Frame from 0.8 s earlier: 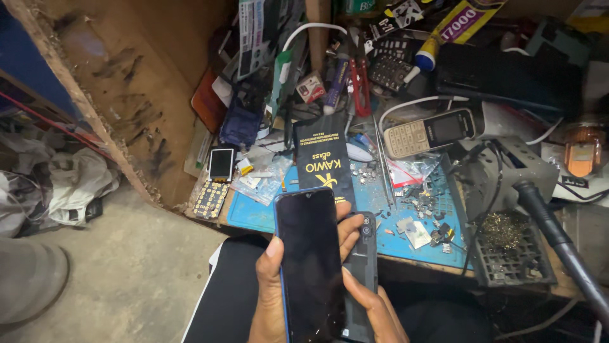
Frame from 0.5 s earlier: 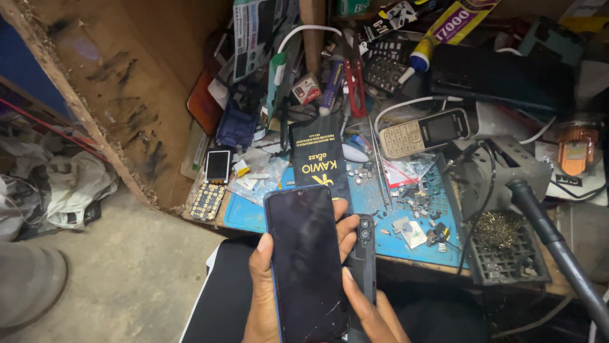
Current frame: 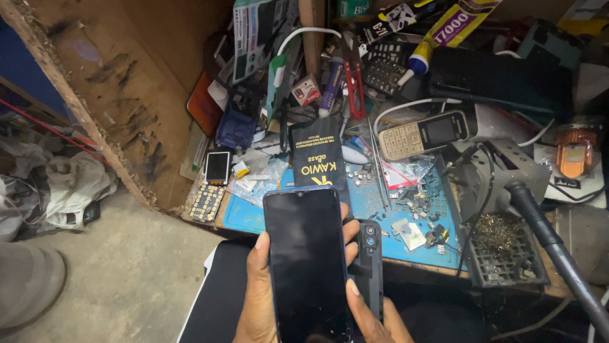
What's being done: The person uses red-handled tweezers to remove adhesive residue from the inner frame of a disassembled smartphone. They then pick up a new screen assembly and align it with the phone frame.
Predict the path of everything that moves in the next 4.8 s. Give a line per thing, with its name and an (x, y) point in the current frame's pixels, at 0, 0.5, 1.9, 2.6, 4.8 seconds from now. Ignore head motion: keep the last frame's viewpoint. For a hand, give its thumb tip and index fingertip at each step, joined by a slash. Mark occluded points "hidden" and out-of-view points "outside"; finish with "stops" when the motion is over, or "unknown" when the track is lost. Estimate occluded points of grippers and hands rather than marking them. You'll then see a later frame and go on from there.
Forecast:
blue-framed smartphone: (306, 266) (316, 263) (346, 269) (329, 266) (323, 282)
dark grey phone back housing: (366, 281) (369, 273) (330, 318) (327, 333) hidden
left hand: (256, 229)/(324, 208) (267, 235)/(313, 212) (318, 271)/(321, 242) (291, 239)/(300, 221) (308, 237)/(294, 231)
right hand: (350, 315)/(346, 293) (336, 318)/(344, 280) (346, 309)/(345, 276) (344, 307)/(341, 293) unknown

